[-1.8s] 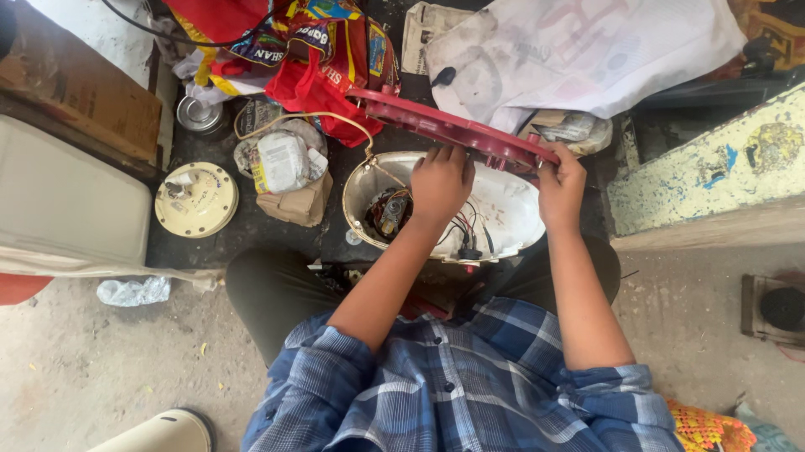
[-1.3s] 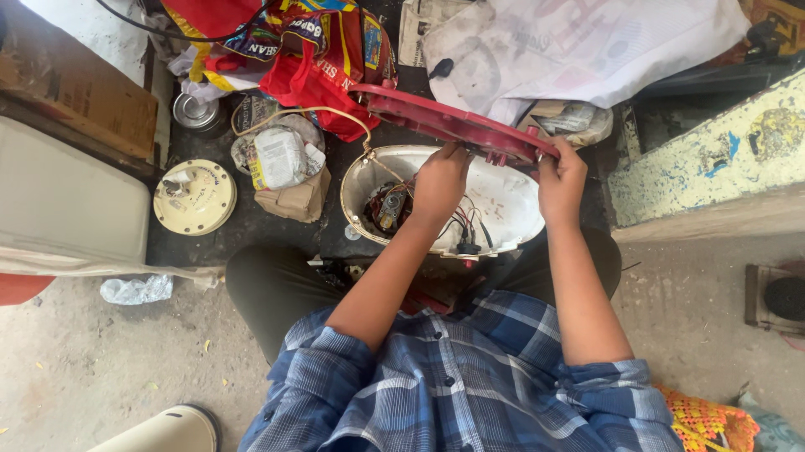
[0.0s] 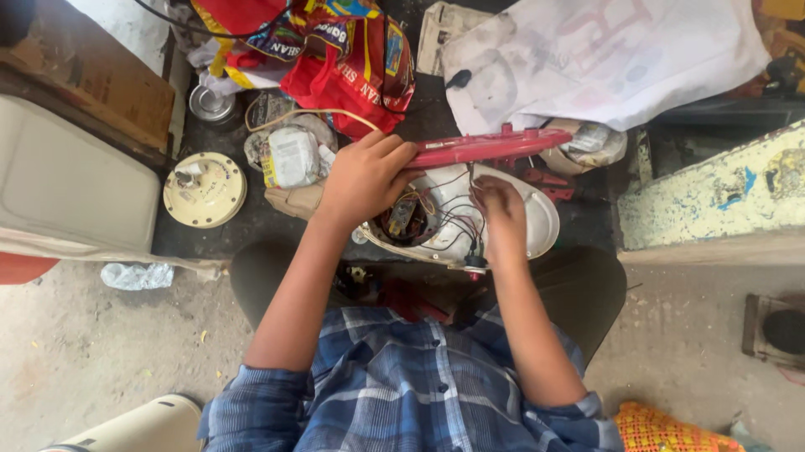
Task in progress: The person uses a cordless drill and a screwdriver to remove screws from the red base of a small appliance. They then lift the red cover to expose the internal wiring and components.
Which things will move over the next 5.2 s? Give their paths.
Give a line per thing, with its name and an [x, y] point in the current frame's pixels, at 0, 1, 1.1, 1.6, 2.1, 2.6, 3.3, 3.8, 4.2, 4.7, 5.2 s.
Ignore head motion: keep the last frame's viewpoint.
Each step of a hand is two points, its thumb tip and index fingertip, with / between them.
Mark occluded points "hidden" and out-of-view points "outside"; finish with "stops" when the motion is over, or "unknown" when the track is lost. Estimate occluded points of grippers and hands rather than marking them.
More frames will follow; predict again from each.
red oval appliance cover: [465, 149] [466, 149] [461, 154] [466, 157] [416, 97] [437, 119] [439, 130] [440, 138] [442, 144] [432, 155] [426, 156]
left hand: [415, 175]/[410, 155] [411, 183]/[401, 162] [413, 185]/[402, 166] [414, 192]/[402, 175] [374, 144]/[354, 131] [380, 169]/[367, 145] [375, 178]/[366, 155] [376, 189]/[370, 164] [376, 191]/[370, 168] [368, 202]/[361, 179] [373, 206]/[369, 181]
right hand: [493, 186]/[490, 179] [470, 175]/[471, 170] [469, 177]/[470, 174] [477, 177]/[466, 170] [448, 209]/[438, 211] [456, 155]/[449, 140] [439, 150]/[430, 148] [441, 158]/[435, 152] [441, 166]/[432, 165] [439, 178]/[436, 159] [426, 174]/[426, 167]

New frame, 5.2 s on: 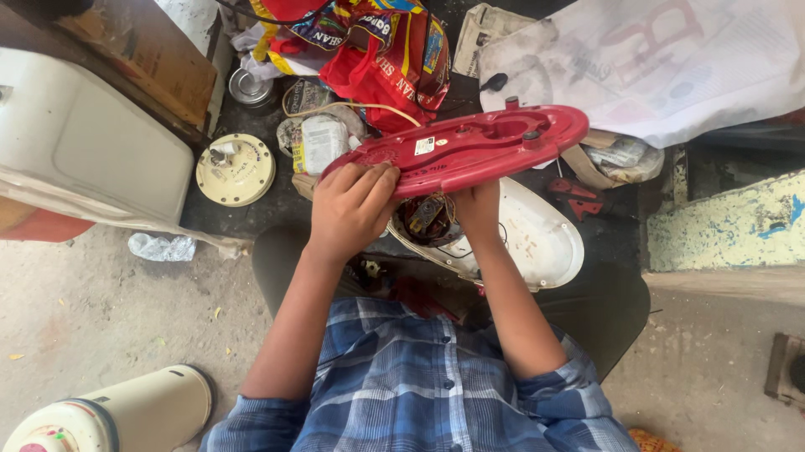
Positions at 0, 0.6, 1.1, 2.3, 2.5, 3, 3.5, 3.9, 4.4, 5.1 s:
red oval appliance cover: [457, 151] [464, 148] [470, 124] [474, 135] [476, 138] [466, 152] [483, 149] [473, 153] [467, 145] [493, 143]
left hand: [398, 196]/[397, 170] [394, 195]/[395, 171] [404, 176]/[391, 157] [402, 186]/[397, 161] [405, 189]/[401, 163] [401, 194]/[405, 169] [410, 194]/[412, 170] [408, 197]/[410, 171] [405, 192]/[406, 167] [417, 190]/[417, 165]
right hand: [453, 171]/[453, 165] [464, 162]/[455, 166] [465, 157]/[456, 149] [473, 162]/[468, 156] [481, 156]/[476, 165] [485, 157]/[466, 162] [493, 163]/[482, 153] [488, 162]/[477, 149] [491, 158]/[471, 156] [485, 167]/[491, 151]

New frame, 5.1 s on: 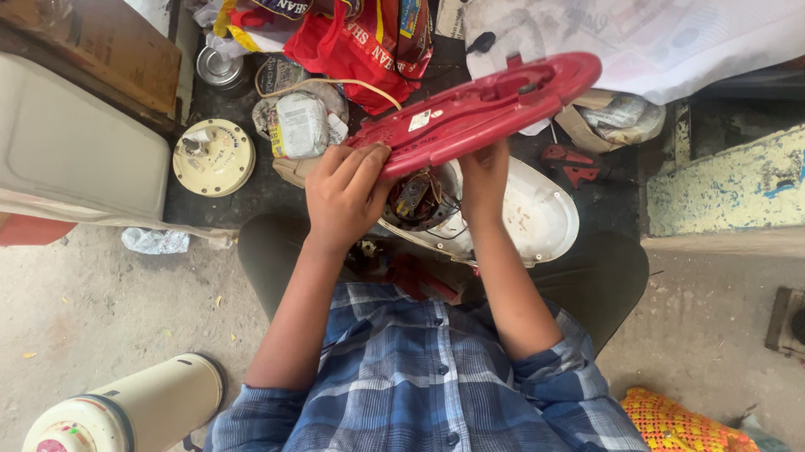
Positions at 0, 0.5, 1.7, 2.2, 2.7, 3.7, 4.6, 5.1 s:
red oval appliance cover: [468, 117] [461, 127] [448, 160] [448, 160] [445, 105] [466, 148] [439, 181] [446, 183]
white appliance body with motor and wires: [474, 205] [474, 205] [474, 205] [474, 205] [474, 205] [486, 216] [476, 204] [478, 207]
left hand: [389, 174]/[385, 148] [385, 179]/[387, 154] [376, 203]/[391, 198] [377, 210]/[389, 196] [381, 174]/[368, 155] [441, 187]/[453, 151] [437, 197]/[458, 165] [437, 195]/[458, 165]
right hand: [466, 141]/[472, 123] [475, 139]/[459, 129] [477, 148]/[479, 119] [459, 160]/[464, 133] [455, 145]/[444, 145] [471, 165]/[459, 159] [454, 190]/[444, 190] [456, 195]/[445, 189]

